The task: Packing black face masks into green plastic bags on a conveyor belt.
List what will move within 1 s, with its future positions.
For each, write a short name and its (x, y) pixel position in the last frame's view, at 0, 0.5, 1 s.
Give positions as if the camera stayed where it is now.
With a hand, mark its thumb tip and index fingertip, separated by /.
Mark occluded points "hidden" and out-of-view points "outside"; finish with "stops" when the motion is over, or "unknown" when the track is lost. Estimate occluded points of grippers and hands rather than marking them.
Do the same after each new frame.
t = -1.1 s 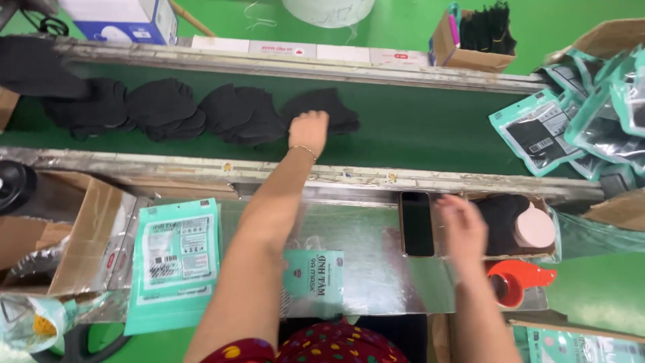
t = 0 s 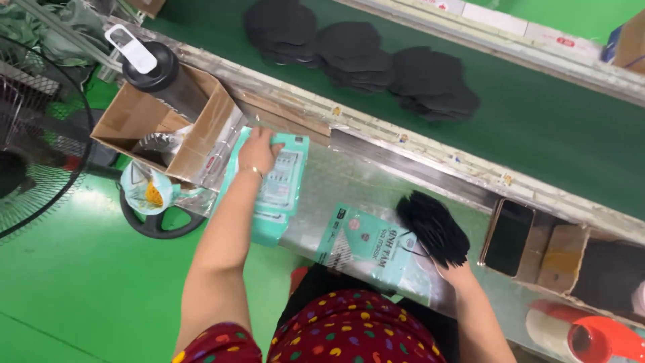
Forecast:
stack of black face masks: (433, 228) (420, 230) (431, 221)
green plastic mask bag: (270, 176) (352, 199) (399, 221)
left hand: (282, 143)/(277, 136) (371, 206)/(372, 204) (405, 200)/(404, 191)
right hand: (432, 248)/(428, 234) (411, 246)/(411, 241) (426, 235)/(430, 221)

